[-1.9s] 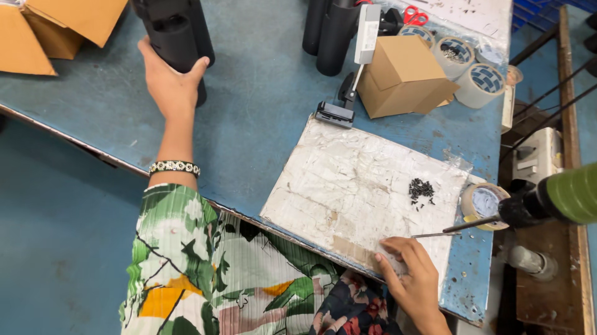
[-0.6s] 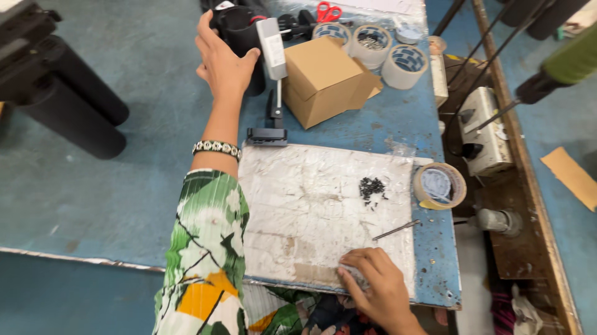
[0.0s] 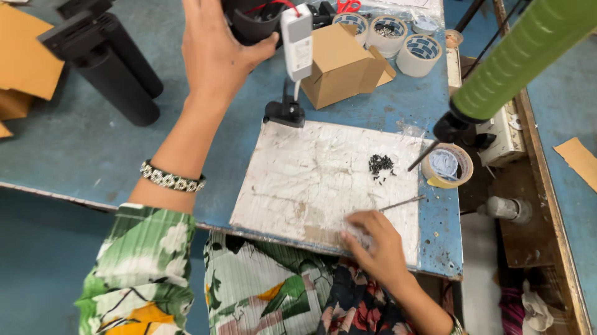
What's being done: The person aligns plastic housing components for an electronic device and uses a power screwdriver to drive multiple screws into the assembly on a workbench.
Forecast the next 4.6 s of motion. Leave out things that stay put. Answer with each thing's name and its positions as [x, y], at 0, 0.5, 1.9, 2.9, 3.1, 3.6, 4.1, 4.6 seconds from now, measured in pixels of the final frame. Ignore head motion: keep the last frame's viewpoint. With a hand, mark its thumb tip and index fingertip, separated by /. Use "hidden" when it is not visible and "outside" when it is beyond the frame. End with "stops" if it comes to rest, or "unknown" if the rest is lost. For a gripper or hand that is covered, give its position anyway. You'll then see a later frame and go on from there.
black cylindrical housing: [252, 20] [270, 107] [295, 188] [272, 200] [272, 200] [287, 194] stops
black track adapter with hinged round cap: [285, 113] [329, 190] [527, 94] [478, 74] [467, 87] [373, 93] [338, 122] [330, 127]
white LED driver box: [297, 42] [347, 117] [361, 156] [288, 139] [286, 147] [291, 155] [279, 164] hidden
left hand: [270, 38]/outside [307, 123]/[246, 54] [325, 203]/[281, 163] [284, 167]/[289, 115] [290, 173]/[280, 131] [295, 178]/[280, 147] [290, 168]/[277, 152] [296, 166]/[279, 162]
right hand: [343, 233]/[348, 217] [321, 209]/[326, 188] [527, 107]/[523, 96] [433, 132]/[448, 68] [427, 146]/[439, 74] [334, 136]/[328, 74] [306, 170]/[291, 111] [305, 146]/[303, 87]

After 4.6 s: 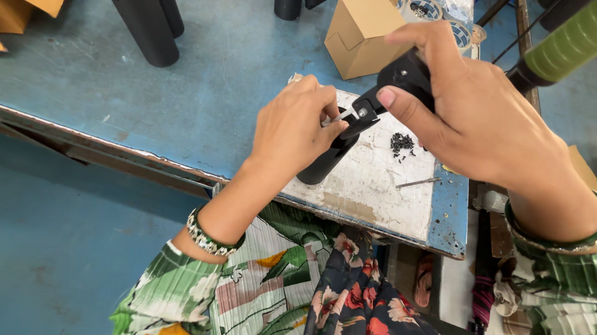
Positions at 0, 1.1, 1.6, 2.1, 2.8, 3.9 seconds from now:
black track adapter with hinged round cap: [401, 84] [395, 59] [404, 73] [413, 159] [404, 116] [436, 124]
left hand: [342, 126]/[327, 119] [332, 121]/[327, 117] [346, 114]/[338, 103] [363, 181]/[361, 120] [341, 111]/[339, 116] [378, 167]/[365, 83]
right hand: [388, 92]/[403, 28] [376, 44]/[373, 44] [397, 72]/[400, 41] [410, 185]/[429, 140] [395, 184]/[386, 70] [416, 139]/[427, 114]

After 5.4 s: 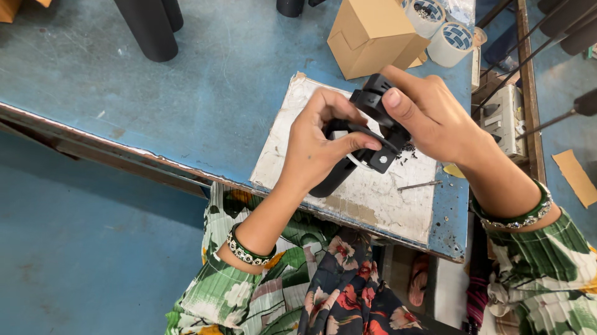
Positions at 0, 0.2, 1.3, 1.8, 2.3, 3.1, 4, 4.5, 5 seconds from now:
black cylindrical housing: [334, 169] [332, 171] [356, 155] [351, 152] [355, 166] [357, 181] [359, 174] [353, 175] [353, 173]
black track adapter with hinged round cap: [381, 112] [377, 113] [406, 91] [391, 99] [406, 99] [420, 126] [446, 105] [418, 135] [418, 136]
white LED driver box: hidden hidden [350, 151] [351, 147] [352, 144] hidden [363, 152] [357, 146] hidden
left hand: [374, 141]/[349, 116] [372, 141]/[343, 112] [380, 180]/[350, 132] [363, 173]/[350, 140] [360, 154]/[336, 143] [346, 153]/[351, 137] [362, 160]/[351, 140] [359, 155]/[347, 130] [379, 154]/[355, 111]
right hand: [388, 92]/[368, 72] [381, 94]/[365, 88] [383, 93]/[418, 66] [367, 104]/[401, 77] [386, 107]/[423, 78] [411, 139]/[440, 85] [436, 115]/[457, 51] [409, 140]/[426, 86] [411, 141]/[423, 92]

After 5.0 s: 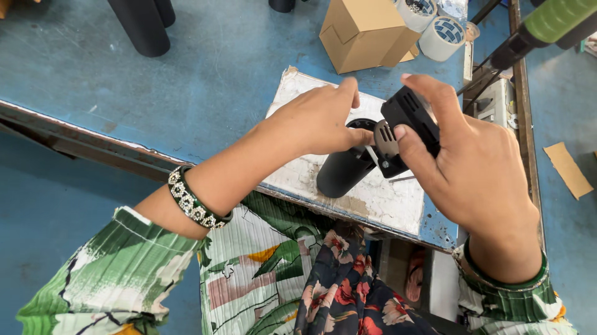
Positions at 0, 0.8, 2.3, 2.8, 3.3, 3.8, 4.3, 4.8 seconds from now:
black cylindrical housing: [345, 165] [341, 169] [353, 161] [359, 163] stops
black track adapter with hinged round cap: [409, 126] [386, 127] [397, 111] [377, 108] [394, 107] [383, 111] [380, 114] [385, 122]
white LED driver box: hidden hidden [355, 132] [354, 131] [353, 131] [355, 145] hidden hidden
left hand: [371, 145]/[348, 103] [356, 147]/[345, 124] [367, 138]/[366, 117] [363, 129]/[369, 116] [358, 135]/[359, 112] [387, 176]/[357, 116] [385, 176]/[356, 116] [388, 180]/[361, 123]
right hand: [402, 130]/[414, 80] [381, 131]/[389, 87] [394, 110]/[387, 78] [368, 116]/[363, 83] [386, 109]/[384, 77] [377, 112]/[368, 85] [375, 121]/[364, 92] [381, 136]/[369, 103]

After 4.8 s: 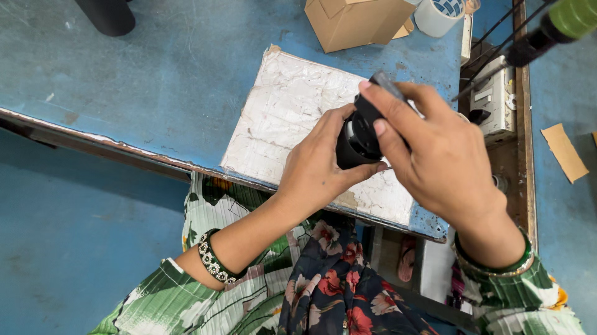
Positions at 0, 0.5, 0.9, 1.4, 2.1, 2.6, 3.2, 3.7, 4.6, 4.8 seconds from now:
black cylindrical housing: [355, 146] [358, 145] [359, 149] [356, 151] [353, 151] [351, 153] [371, 163] [384, 141] [376, 158] [377, 161]
black track adapter with hinged round cap: [382, 107] [385, 107] [389, 121] [397, 107] [398, 130] [391, 130] [392, 127] [380, 117] [360, 150] [363, 154]
left hand: [385, 170]/[356, 106] [383, 170]/[356, 109] [384, 172]/[356, 110] [381, 172]/[359, 106] [378, 177]/[364, 111] [379, 184]/[363, 127] [401, 125]/[415, 123] [393, 132]/[392, 135] [383, 186]/[392, 143] [381, 198]/[394, 150]
right hand: [377, 123]/[365, 85] [378, 124]/[366, 82] [384, 187]/[363, 98] [394, 140]/[379, 74] [390, 154]/[373, 92] [389, 162]/[369, 106] [374, 164]/[362, 90] [394, 149]/[397, 133] [383, 149]/[387, 144] [394, 150]/[396, 147]

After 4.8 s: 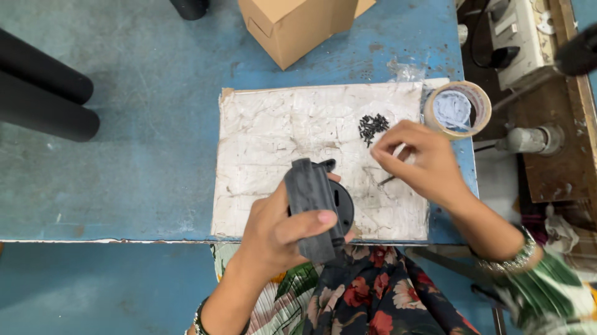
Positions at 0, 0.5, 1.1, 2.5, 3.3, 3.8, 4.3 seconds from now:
black cylindrical housing: [331, 212] [327, 205] [321, 221] [316, 222] [325, 211] stops
black track adapter with hinged round cap: [313, 209] [324, 201] [328, 199] [333, 189] [338, 185] [326, 184] [327, 185]
left hand: [356, 241]/[335, 211] [352, 232]/[343, 206] [343, 250]/[342, 206] [340, 247]/[335, 185] [347, 221]/[336, 177] [347, 224]/[331, 174] [351, 226]/[326, 178]
right hand: [377, 156]/[378, 151] [363, 230]/[356, 220] [367, 209]/[352, 183] [411, 162]/[417, 158] [340, 229]/[330, 231] [339, 237]/[325, 227] [329, 229]/[321, 220]

